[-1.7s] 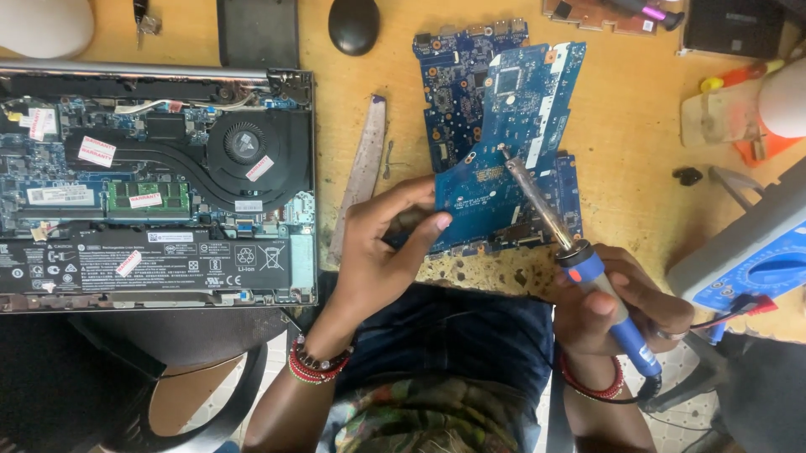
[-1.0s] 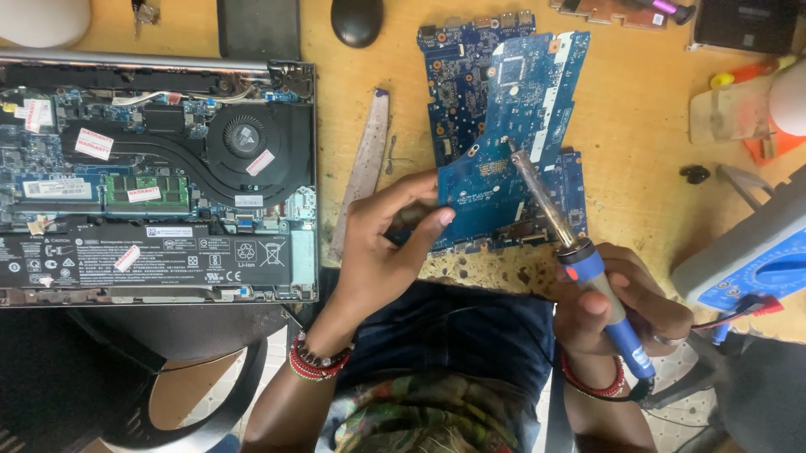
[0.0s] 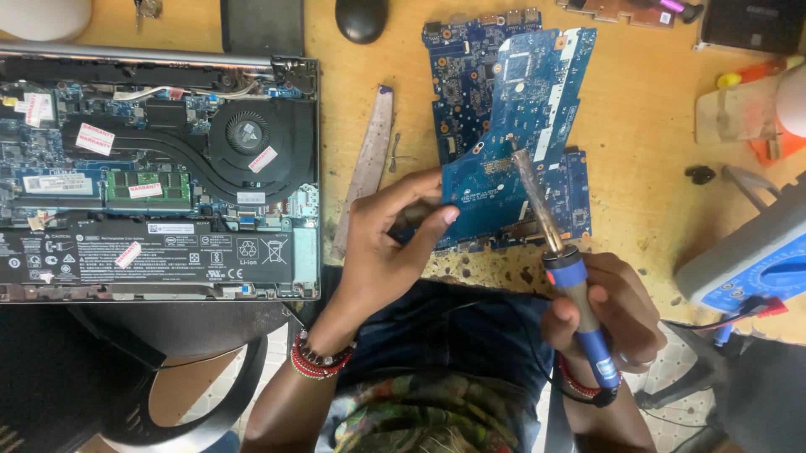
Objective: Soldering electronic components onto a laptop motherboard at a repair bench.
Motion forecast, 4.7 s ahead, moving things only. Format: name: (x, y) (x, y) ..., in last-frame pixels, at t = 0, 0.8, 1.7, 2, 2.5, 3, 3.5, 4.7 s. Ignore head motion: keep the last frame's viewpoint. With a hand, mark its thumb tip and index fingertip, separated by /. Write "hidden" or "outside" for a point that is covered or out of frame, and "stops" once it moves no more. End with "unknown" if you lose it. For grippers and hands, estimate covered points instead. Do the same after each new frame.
blue and grey soldering iron: (564, 264) (561, 263) (553, 263) stops
right hand: (564, 300)/(605, 304) (559, 306)/(596, 295) (550, 295)/(585, 294) (545, 285)/(575, 290) (546, 292)/(580, 292) (553, 297)/(586, 292) (551, 297)/(589, 296) (547, 297)/(583, 293)

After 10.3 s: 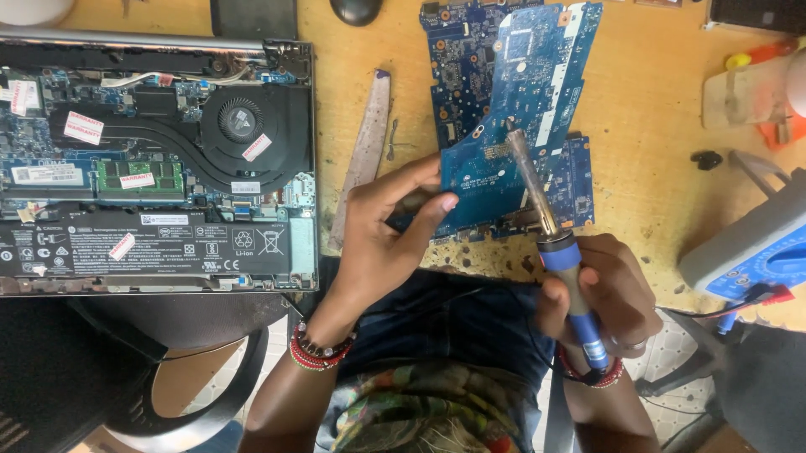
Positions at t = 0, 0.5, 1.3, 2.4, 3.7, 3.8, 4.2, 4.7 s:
right hand: (556, 284)/(587, 275) (554, 288)/(585, 280) (556, 289)/(595, 288) (567, 280)/(605, 285) (564, 282)/(599, 286) stops

